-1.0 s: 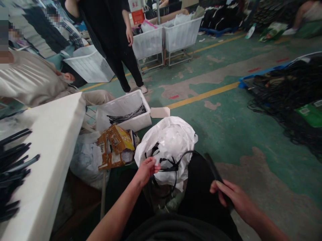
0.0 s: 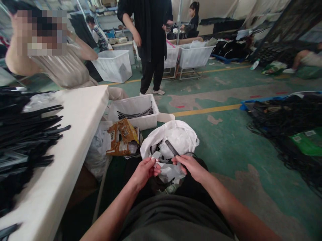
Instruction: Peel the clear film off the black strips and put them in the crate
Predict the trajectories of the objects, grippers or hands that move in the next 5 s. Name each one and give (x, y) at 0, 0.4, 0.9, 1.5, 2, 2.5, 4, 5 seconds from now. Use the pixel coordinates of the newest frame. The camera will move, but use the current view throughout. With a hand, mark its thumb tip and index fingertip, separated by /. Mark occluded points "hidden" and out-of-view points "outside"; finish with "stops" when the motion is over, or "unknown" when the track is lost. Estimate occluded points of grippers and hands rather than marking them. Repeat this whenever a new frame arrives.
black strip: (177, 156) (172, 148) (171, 143) (182, 151) (175, 181) (176, 184) (142, 191) (155, 187)
clear plastic film sleeve: (168, 170) (166, 164) (167, 167) (168, 171) (161, 164) (161, 164) (113, 181) (133, 178)
left hand: (156, 159)/(158, 162) (168, 173)/(168, 174) (167, 185)/(168, 189) (159, 163)/(157, 167) (156, 157)/(159, 159) (157, 158)/(159, 159) (129, 188)/(131, 184) (148, 183)/(149, 184)
right hand: (175, 155)/(173, 160) (166, 154)/(170, 158) (169, 149)/(170, 151) (183, 154)/(183, 164) (177, 186)/(182, 201) (178, 188)/(183, 204) (145, 190)/(155, 197) (160, 187)/(169, 193)

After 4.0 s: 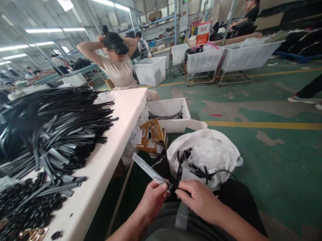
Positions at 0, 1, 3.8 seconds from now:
black strip: (175, 191) (188, 192) (171, 100)
clear plastic film sleeve: (150, 171) (166, 175) (176, 102)
left hand: (164, 183)/(164, 181) (182, 186)/(182, 187) (158, 108)/(159, 108)
right hand: (179, 191)/(189, 203) (194, 195)/(203, 206) (202, 109)/(200, 112)

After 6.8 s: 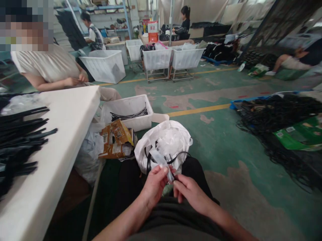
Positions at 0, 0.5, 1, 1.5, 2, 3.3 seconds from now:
black strip: (176, 178) (165, 179) (164, 176) (163, 172) (158, 176) (143, 188)
clear plastic film sleeve: (161, 161) (146, 162) (142, 158) (139, 157) (145, 166) (121, 189)
left hand: (165, 167)/(167, 167) (142, 158)/(145, 159) (144, 159)/(146, 159) (143, 159)/(143, 160) (149, 166)/(150, 168) (131, 188)/(131, 189)
right hand: (175, 182)/(175, 189) (172, 183)/(180, 200) (170, 178)/(178, 193) (170, 176)/(177, 191) (159, 176)/(166, 187) (150, 186)/(144, 176)

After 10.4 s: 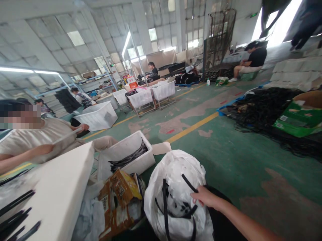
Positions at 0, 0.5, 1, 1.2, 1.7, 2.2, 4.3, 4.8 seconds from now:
black strip: (195, 191) (202, 192) (180, 204) (169, 196) (150, 202) (148, 240) outside outside
clear plastic film sleeve: hidden (194, 216) (176, 231) (169, 234) outside (107, 237) outside outside
right hand: (190, 194)/(195, 202) (195, 205)/(204, 223) (171, 217)/(170, 230) (163, 211)/(161, 221) (144, 211)/(150, 227) outside unknown

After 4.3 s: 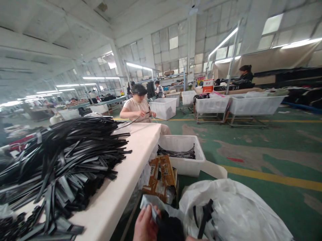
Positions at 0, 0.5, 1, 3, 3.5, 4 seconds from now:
black strip: (169, 228) (182, 235) outside outside outside (206, 159)
clear plastic film sleeve: (152, 204) (155, 209) (157, 214) outside (201, 237) (203, 159)

